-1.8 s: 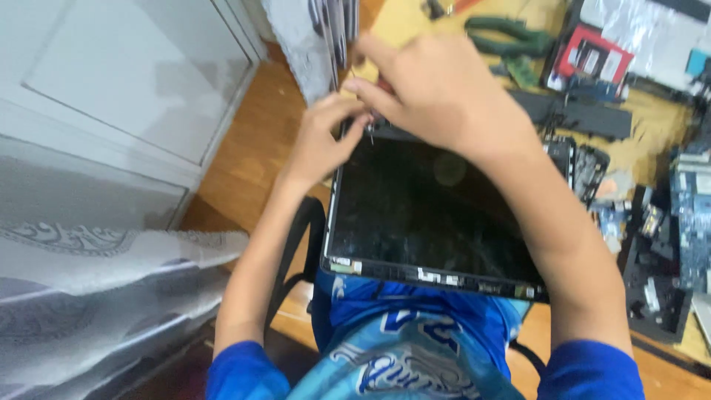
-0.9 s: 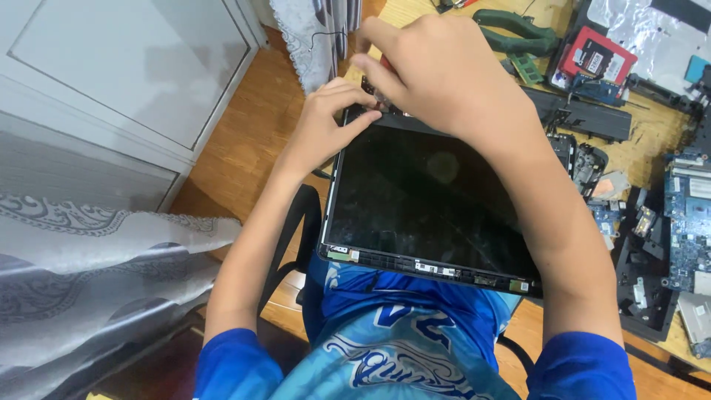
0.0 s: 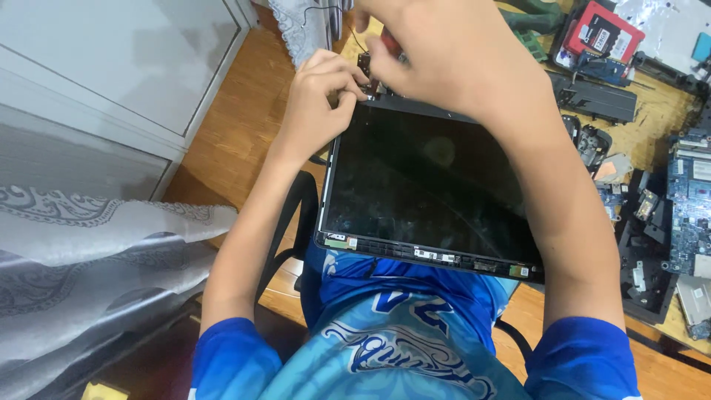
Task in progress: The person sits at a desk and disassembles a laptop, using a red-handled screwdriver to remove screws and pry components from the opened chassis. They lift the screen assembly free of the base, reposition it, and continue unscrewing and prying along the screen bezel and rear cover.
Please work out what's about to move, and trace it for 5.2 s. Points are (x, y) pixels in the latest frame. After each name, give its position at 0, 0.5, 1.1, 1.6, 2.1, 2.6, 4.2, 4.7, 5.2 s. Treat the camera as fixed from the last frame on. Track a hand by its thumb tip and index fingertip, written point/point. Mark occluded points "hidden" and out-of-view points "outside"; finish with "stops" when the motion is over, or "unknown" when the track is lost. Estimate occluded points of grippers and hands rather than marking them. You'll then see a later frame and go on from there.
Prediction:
red-handled screwdriver: (388, 47) (388, 40) (390, 43) (396, 41) (390, 51) (391, 50) hidden hidden (452, 40)
left hand: (349, 92)/(356, 98) (352, 92)/(361, 95) (355, 92)/(362, 95) (358, 96)/(365, 90) (366, 101)/(368, 92) (364, 102)/(366, 93) (374, 85)/(380, 61) (364, 85)/(372, 71) (407, 95)/(406, 84)
right hand: (377, 47)/(376, 19) (354, 43)/(368, 11) (374, 38)/(383, 11) (378, 36)/(390, 12) (378, 54)/(388, 27) (376, 42)/(396, 28) unknown

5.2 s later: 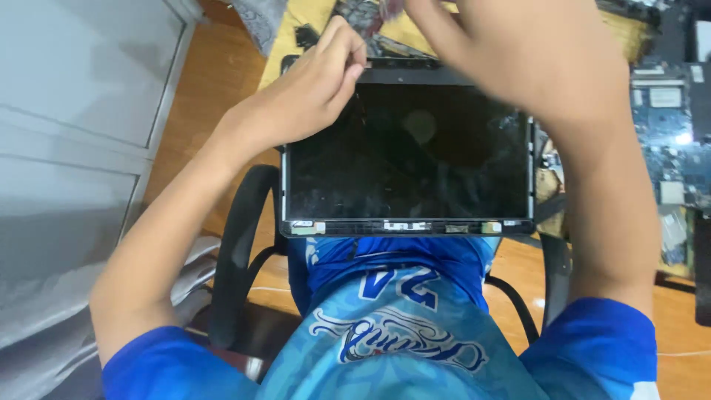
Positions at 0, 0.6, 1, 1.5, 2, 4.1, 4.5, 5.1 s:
red-handled screwdriver: (388, 9) (670, 206) outside outside (543, 274) (460, 236) (455, 231) (451, 228)
laptop LCD panel: (407, 150) (411, 157) (428, 142) (428, 142) (403, 144) hidden (399, 45) (401, 43)
black laptop lid rear cover: (407, 150) (412, 157) (427, 143) (427, 143) (403, 146) (398, 146) (400, 157) (397, 152)
left hand: (360, 75)/(357, 63) (558, 173)/(558, 159) (603, 211)/(622, 198) (567, 194)/(576, 180) (430, 222)/(433, 172) unknown
right hand: (448, 26)/(451, 16) (702, 223)/outside outside outside (542, 283)/(558, 265) (444, 261)/(453, 248) (441, 254)/(445, 243) (438, 251)/(440, 240)

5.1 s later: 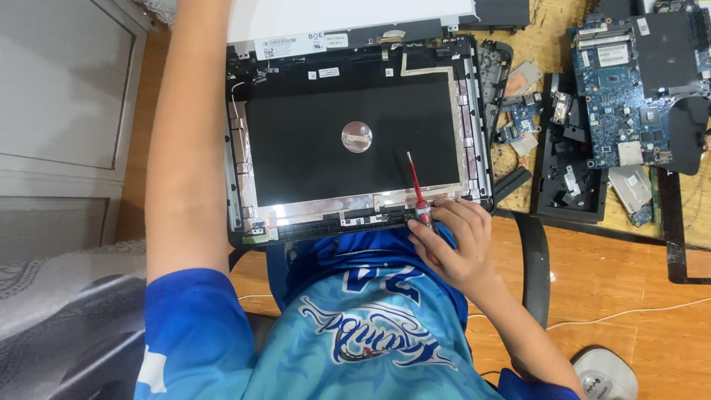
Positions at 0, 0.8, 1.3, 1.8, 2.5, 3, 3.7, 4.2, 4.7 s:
red-handled screwdriver: (422, 209) (398, 113) (393, 60) (411, 57) (439, 29) (452, 31) (437, 30) (482, 136) (394, 156)
right hand: (413, 233)/(411, 223) (418, 155)/(405, 139) (397, 115)/(395, 95) (406, 113)/(404, 90) (418, 42)/(429, 29) (422, 38)/(437, 23) (402, 56)/(427, 18) (465, 126)/(473, 108) (416, 163)/(417, 143)

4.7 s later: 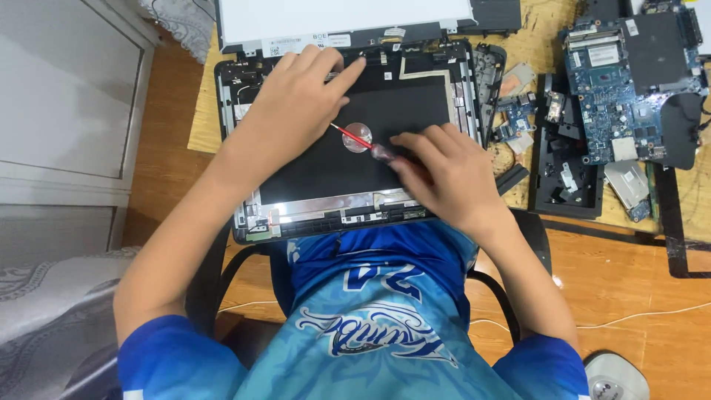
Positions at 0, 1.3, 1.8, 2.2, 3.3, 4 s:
red-handled screwdriver: (380, 153) (402, 182) (404, 184) (414, 181) (425, 141) (454, 125)
left hand: (342, 100)/(356, 58) (353, 206)/(348, 146) (354, 209)/(344, 143) (350, 204)/(345, 142) (357, 145)/(355, 143) (354, 174)/(356, 156)
right hand: (401, 160)/(401, 140) (404, 191)/(401, 173) (406, 192)/(402, 177) (415, 185)/(416, 176) (426, 147)/(427, 135) (450, 137)/(453, 130)

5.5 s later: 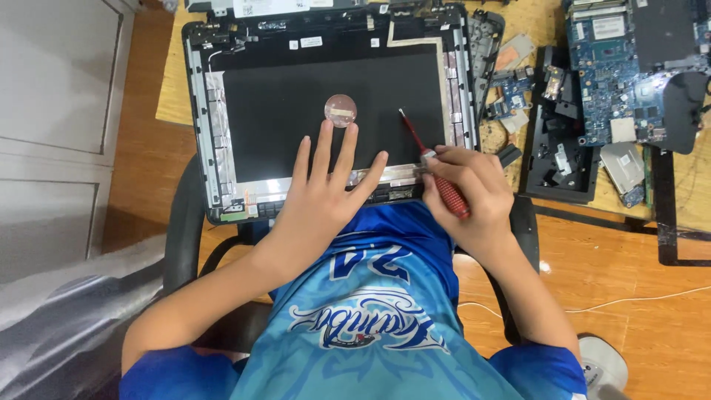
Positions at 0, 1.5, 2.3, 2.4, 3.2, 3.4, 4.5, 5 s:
red-handled screwdriver: (432, 162) (436, 162) (437, 169) (439, 167) (450, 121) (450, 121) (437, 139) (442, 134)
black laptop lid rear cover: (339, 111) (339, 112) (326, 123) (323, 118) (323, 122) (323, 114) (325, 128) (335, 125)
left hand: (339, 188)/(384, 152) (336, 190)/(381, 154) (382, 165)/(393, 110) (380, 158)/(389, 104) (380, 167)/(394, 120) (385, 159)/(401, 108) (402, 170)/(400, 123) (388, 201)/(371, 133)
right hand: (429, 174)/(434, 160) (430, 173)/(435, 159) (433, 176)/(443, 166) (435, 176)/(445, 166) (454, 129)/(452, 116) (450, 129)/(449, 118) (430, 139)/(442, 136) (432, 138)/(443, 139)

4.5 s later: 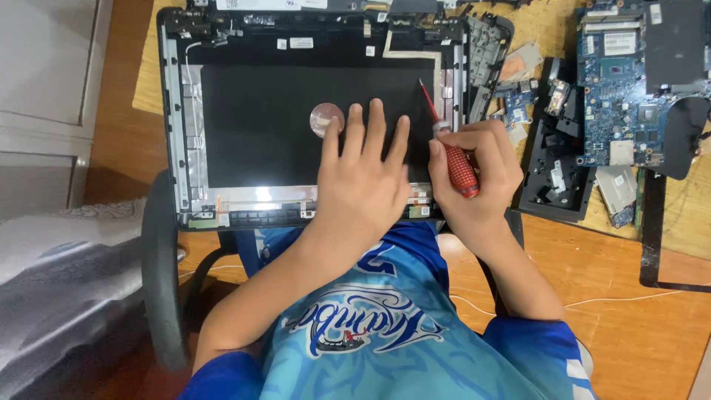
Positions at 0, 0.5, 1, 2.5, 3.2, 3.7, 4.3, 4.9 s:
red-handled screwdriver: (444, 138) (450, 133) (451, 133) (442, 175) (453, 176) (446, 171) (454, 173) (461, 173)
black laptop lid rear cover: (323, 120) (334, 118) (332, 119) (313, 112) (311, 121) (308, 116) stops
left hand: (405, 169)/(405, 118) (389, 200)/(373, 127) (304, 159)/(267, 99) (414, 224)/(419, 138) (399, 212)/(429, 138) (405, 211)/(430, 132) (407, 203)/(440, 131) (411, 206)/(433, 134)
right hand: (437, 137)/(450, 136) (439, 136)/(450, 139) (438, 136)/(451, 141) (430, 182)/(449, 186) (445, 176)/(461, 182) (438, 178)/(452, 181) (439, 177)/(456, 179) (451, 174)/(468, 179)

